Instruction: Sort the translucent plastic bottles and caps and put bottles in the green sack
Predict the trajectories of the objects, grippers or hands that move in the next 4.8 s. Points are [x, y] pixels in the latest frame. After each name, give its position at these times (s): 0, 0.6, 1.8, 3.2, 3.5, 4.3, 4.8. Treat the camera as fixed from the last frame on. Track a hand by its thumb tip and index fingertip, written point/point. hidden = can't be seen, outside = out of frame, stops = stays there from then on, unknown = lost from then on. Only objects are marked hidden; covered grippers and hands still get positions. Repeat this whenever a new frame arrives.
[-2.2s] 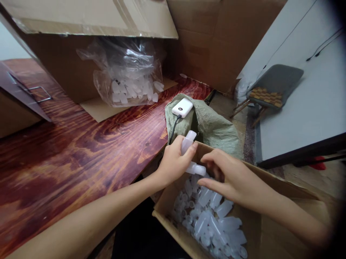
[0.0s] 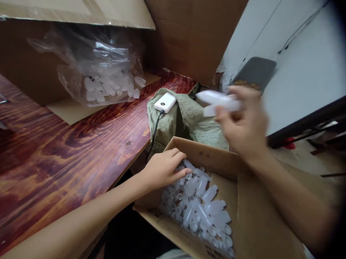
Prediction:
translucent plastic bottle: hidden hidden [176, 193] [194, 211] [188, 199] [175, 181] [172, 185]
translucent plastic bottle: hidden hidden [174, 180] [193, 193] [186, 183] [172, 167] [170, 167]
translucent bottle cap: hidden hidden hidden hidden hidden [190, 176] [189, 183]
left hand: [190, 172]/[185, 161] [172, 192]/[185, 184] [177, 194]/[179, 179] [198, 186]/[193, 189] [187, 175]/[183, 177] [166, 160]/[167, 167] [163, 159]/[170, 171]
right hand: [215, 116]/[221, 93] [183, 130]/[182, 131] [179, 177]/[180, 173] [193, 197]/[195, 193] [193, 191]/[190, 190] [191, 181]/[190, 173] [199, 189]/[186, 186]

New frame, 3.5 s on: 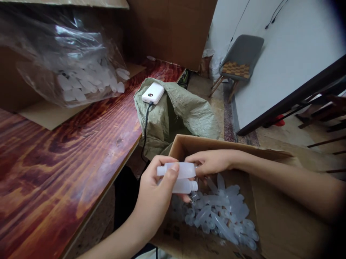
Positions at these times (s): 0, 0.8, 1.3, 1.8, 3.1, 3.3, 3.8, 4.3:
translucent plastic bottle: [183, 186] [169, 171] [167, 175] [168, 177] [169, 180] [167, 177] [172, 183] [197, 99]
translucent plastic bottle: [180, 170] [165, 157] [163, 158] [163, 161] [164, 161] [163, 160] [168, 164] [177, 179]
translucent bottle cap: hidden [184, 163] [183, 171] [184, 172] [184, 179] [180, 175] [196, 137] [209, 105]
translucent bottle cap: hidden [197, 159] hidden hidden hidden hidden [199, 175] [236, 112]
left hand: [180, 163]/[177, 166] [157, 151]/[161, 158] [154, 151]/[164, 162] [153, 155]/[163, 163] [154, 156]/[164, 165] [153, 154]/[163, 165] [160, 158]/[165, 165] [186, 175]/[182, 179]
right hand: [190, 177]/[188, 177] [185, 168]/[183, 161] [194, 174]/[180, 174] [181, 171]/[183, 176] [196, 200]/[184, 170] [185, 183]/[182, 177] [180, 176]/[195, 187] [218, 118]/[222, 99]

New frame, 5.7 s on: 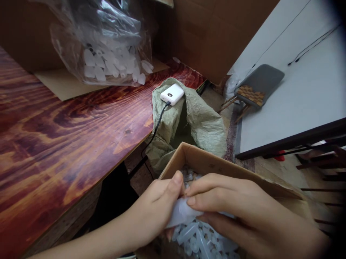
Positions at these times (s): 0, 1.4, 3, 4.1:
left hand: [182, 173]/[183, 215] [185, 181]/[181, 217] [189, 189]/[186, 201] [200, 245]/[204, 243]
right hand: [203, 219]/[187, 218] [209, 255]/[189, 217] unknown

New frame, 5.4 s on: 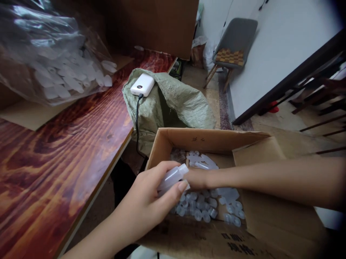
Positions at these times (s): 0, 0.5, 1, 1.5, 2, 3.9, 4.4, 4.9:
translucent plastic bottle: [173, 177] [168, 174] [161, 169] [154, 163] [154, 165] hidden hidden [163, 171]
translucent plastic bottle: hidden [177, 183] [171, 181] [164, 177] [164, 178] hidden hidden [162, 194]
translucent bottle cap: hidden hidden hidden [173, 159] [165, 147] hidden hidden [172, 165]
translucent bottle cap: hidden hidden hidden [191, 172] [190, 157] hidden hidden hidden
left hand: [184, 183]/[184, 173] [176, 178]/[178, 169] [169, 169]/[170, 161] [159, 160]/[163, 160] [157, 159]/[165, 163] unknown

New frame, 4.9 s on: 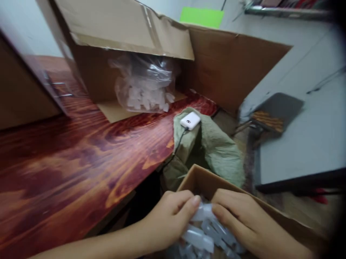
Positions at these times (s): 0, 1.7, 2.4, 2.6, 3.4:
translucent plastic bottle: [200, 212] [236, 146] hidden hidden hidden
translucent plastic bottle: [197, 238] [193, 218] [194, 205] [193, 208] [188, 214]
translucent bottle cap: [210, 212] [249, 148] hidden hidden hidden
translucent bottle cap: hidden [274, 163] [209, 204] [207, 204] [201, 214]
left hand: [201, 197]/[192, 219] [192, 180]/[192, 199] [197, 191]/[194, 207] [197, 193]/[195, 211] [201, 192]/[191, 217]
right hand: [213, 213]/[218, 219] [262, 162]/[267, 153] [207, 213]/[199, 199] [208, 213]/[197, 200] [211, 228]/[200, 217]

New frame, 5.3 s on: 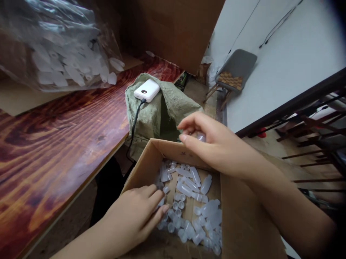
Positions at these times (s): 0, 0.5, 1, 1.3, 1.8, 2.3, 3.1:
translucent plastic bottle: hidden hidden hidden [170, 187] [150, 191] [154, 193] [156, 193]
translucent bottle cap: [199, 137] [164, 168] [172, 150] [178, 160] [160, 178] [166, 182] [166, 188]
right hand: [180, 135]/[178, 129] [152, 178]/[146, 175] [173, 153]/[159, 146] [176, 161]/[169, 156] [165, 184]/[153, 181] [156, 194]/[167, 184] [160, 192]/[163, 188]

